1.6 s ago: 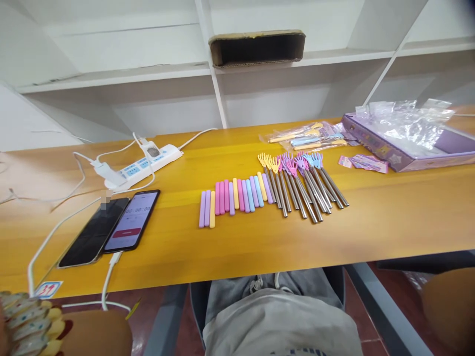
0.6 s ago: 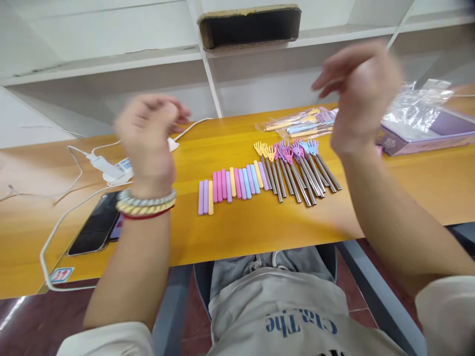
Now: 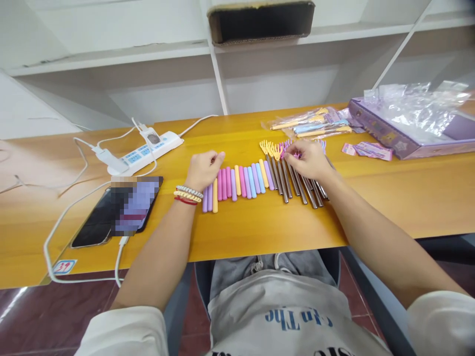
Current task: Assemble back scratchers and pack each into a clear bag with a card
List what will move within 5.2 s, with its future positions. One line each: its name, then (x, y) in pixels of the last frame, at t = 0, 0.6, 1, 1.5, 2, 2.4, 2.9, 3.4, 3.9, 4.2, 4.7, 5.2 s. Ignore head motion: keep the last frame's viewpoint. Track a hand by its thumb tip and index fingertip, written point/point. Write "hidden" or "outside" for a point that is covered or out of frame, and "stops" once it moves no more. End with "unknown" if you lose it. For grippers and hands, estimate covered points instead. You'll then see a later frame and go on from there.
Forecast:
yellow back scratcher handle grip: (283, 126) (283, 126) (283, 126) (283, 126) (283, 126) (281, 126) (278, 130) (268, 170) (263, 163) (259, 157) stops
telescopic metal rod with yellow claw: (309, 117) (309, 117) (309, 117) (309, 117) (309, 117) (307, 117) (305, 118) (295, 142) (288, 137) (285, 128) (293, 148) (295, 147)
clear plastic bag with purple card: (298, 120) (298, 120) (298, 120) (298, 120) (298, 120) (294, 123) (294, 120) (281, 152) (277, 146) (278, 134) (281, 151) (283, 150)
left hand: (224, 154)/(218, 168) (223, 163)/(218, 164) (224, 164)/(222, 168) (227, 163)/(222, 172) (215, 153)/(214, 162) (213, 155)/(211, 163) (214, 148)/(214, 158) (261, 177)/(261, 170) (255, 172)/(254, 169) (250, 170)/(249, 161) (241, 163)/(237, 152) (243, 166)/(244, 166)
right hand: (289, 155)/(286, 158) (285, 161)/(283, 162) (289, 162)/(288, 165) (285, 162)/(285, 165) (290, 137)/(289, 136) (297, 128)/(293, 124) (305, 119)/(296, 118) (286, 156)/(277, 155) (289, 153)/(286, 141) (292, 142)/(288, 148) (296, 135)/(292, 148) (295, 137)/(292, 150)

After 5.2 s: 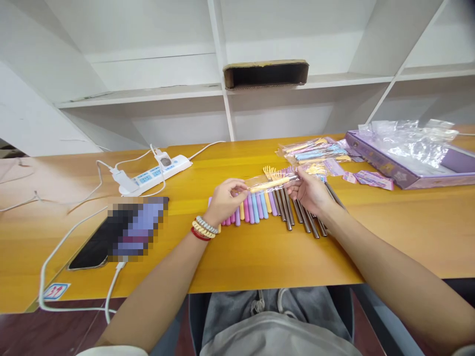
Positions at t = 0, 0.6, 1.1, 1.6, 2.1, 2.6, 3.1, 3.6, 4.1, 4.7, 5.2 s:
yellow back scratcher handle grip: (263, 186) (260, 185) (268, 186) (264, 189) (261, 189) (259, 187) (253, 180) (225, 167) (235, 171) (251, 181) (250, 179)
telescopic metal rod with yellow claw: (297, 176) (295, 176) (302, 172) (301, 173) (299, 175) (295, 174) (291, 172) (251, 140) (271, 153) (285, 181) (290, 176)
clear plastic bag with purple card: (286, 178) (286, 177) (296, 174) (294, 175) (299, 174) (304, 173) (316, 165) (348, 163) (343, 170) (348, 186) (348, 186)
left hand: (248, 192)/(249, 191) (251, 193)/(251, 186) (242, 184)/(242, 186) (251, 197)/(252, 190) (256, 197)/(255, 194) (251, 192)/(251, 194) (240, 180)/(241, 185) (210, 165)/(220, 179) (222, 169)/(226, 179) (236, 178)/(238, 182) (241, 184)/(240, 178)
right hand: (297, 167)/(295, 178) (297, 169)/(293, 177) (310, 159)/(305, 171) (308, 161)/(302, 172) (304, 165)/(295, 176) (314, 159)/(310, 164) (325, 155)/(325, 161) (358, 149)/(350, 156) (350, 152)/(340, 160) (298, 179)/(293, 175) (300, 182)/(297, 169)

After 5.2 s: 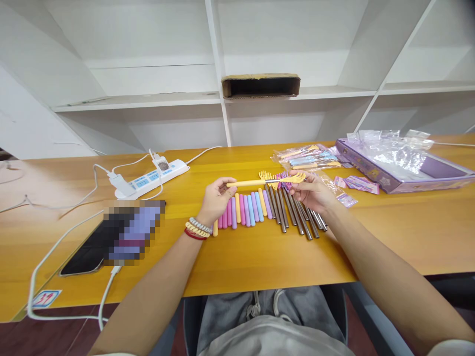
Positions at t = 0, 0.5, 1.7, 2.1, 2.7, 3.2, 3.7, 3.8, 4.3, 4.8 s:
yellow back scratcher handle grip: (246, 183) (249, 189) (198, 173) (184, 177) (169, 169) (167, 169) (180, 169) (179, 168) (218, 173) (241, 179)
telescopic metal rod with yellow claw: (284, 180) (286, 182) (286, 167) (295, 173) (284, 167) (282, 162) (280, 161) (281, 160) (282, 168) (285, 175)
left hand: (238, 187)/(236, 182) (244, 194)/(243, 187) (188, 176)/(192, 174) (174, 179)/(176, 176) (161, 171)/(153, 167) (180, 180)/(149, 165) (193, 183)/(178, 160) (196, 185)/(190, 169) (230, 198)/(221, 168) (252, 211)/(251, 190)
right hand: (292, 186)/(290, 173) (292, 180)/(289, 175) (360, 157)/(366, 157) (392, 166)/(402, 166) (391, 163)/(377, 162) (386, 154)/(371, 152) (330, 174)/(348, 147) (327, 174)/(350, 145) (295, 189)/(316, 153) (277, 201)/(295, 165)

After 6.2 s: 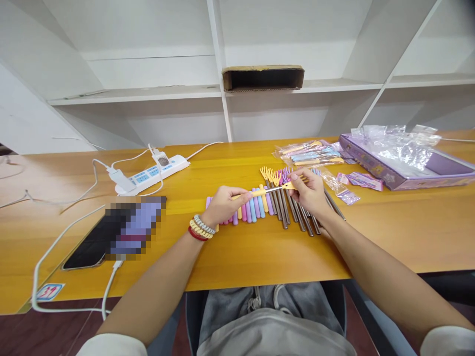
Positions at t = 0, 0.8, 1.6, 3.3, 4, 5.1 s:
yellow back scratcher handle grip: (249, 195) (260, 193) (262, 201) (265, 185) (264, 193) (266, 191)
telescopic metal rod with yellow claw: (282, 187) (294, 177) (302, 191) (299, 175) (301, 185) (299, 175)
left hand: (253, 195)/(254, 202) (259, 196)/(261, 194) (271, 209)/(258, 206) (281, 197)/(274, 189) (279, 200)/(266, 194) (281, 191)/(265, 197)
right hand: (292, 175)/(291, 180) (290, 181)/(287, 183) (274, 188)/(281, 209) (270, 173)/(271, 193) (268, 183)/(271, 200) (270, 181)/(277, 191)

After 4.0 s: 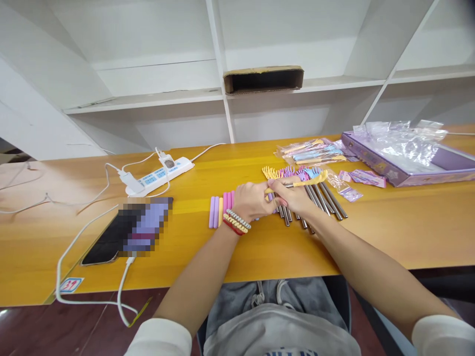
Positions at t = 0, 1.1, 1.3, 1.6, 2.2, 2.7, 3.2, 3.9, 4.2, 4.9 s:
yellow back scratcher handle grip: (266, 192) (268, 190) (269, 189) (266, 190) (274, 194) (278, 194) (279, 201) (244, 177) (265, 187) (272, 198)
telescopic metal rod with yellow claw: (301, 183) (300, 174) (303, 172) (299, 175) (307, 176) (316, 174) (319, 175) (342, 166) (315, 172) (301, 177)
left hand: (281, 199)/(268, 193) (282, 189)/(267, 196) (284, 188)/(269, 198) (282, 191)/(267, 198) (295, 196)/(281, 197) (296, 197)/(277, 209) (300, 214)/(270, 215) (257, 181)/(248, 188) (279, 191)/(272, 194) (273, 195)/(279, 193)
right hand: (269, 182)/(273, 198) (271, 180)/(279, 190) (275, 179)/(282, 188) (270, 178)/(286, 188) (296, 162)/(303, 175) (303, 160)/(309, 168) (312, 165)/(313, 165) (394, 145)/(369, 154) (371, 149)/(332, 163) (339, 151)/(318, 169)

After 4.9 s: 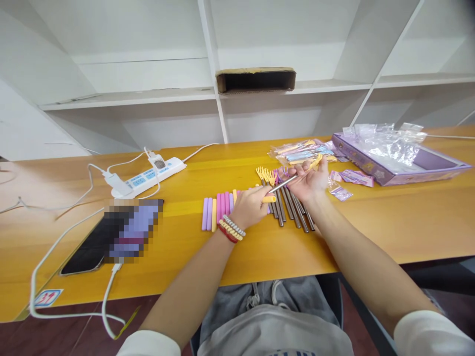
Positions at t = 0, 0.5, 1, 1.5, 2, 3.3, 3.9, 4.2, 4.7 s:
yellow back scratcher handle grip: (266, 199) (260, 187) (221, 179) (235, 199) (260, 202) (264, 200) stops
telescopic metal rod with yellow claw: (294, 178) (289, 167) (323, 155) (313, 170) (311, 182) (314, 193) hidden hidden hidden
clear plastic bag with purple card: (335, 187) (335, 187) (335, 187) (335, 187) (335, 187) (335, 187) (336, 183) (331, 178) (329, 142)
left hand: (267, 196)/(273, 194) (267, 190)/(265, 183) (225, 169)/(222, 163) (239, 191)/(237, 184) (259, 191)/(257, 195) (216, 240)/(224, 192) (221, 230)/(222, 187) (229, 214)/(223, 182) (266, 208)/(260, 189)
right hand: (330, 151)/(310, 169) (289, 158)/(280, 172) (321, 152)/(322, 158) (312, 168)/(311, 176) (304, 179)/(305, 176) (303, 186)/(305, 180) (326, 175)/(330, 171) (316, 179)/(325, 171) (310, 166)/(320, 157)

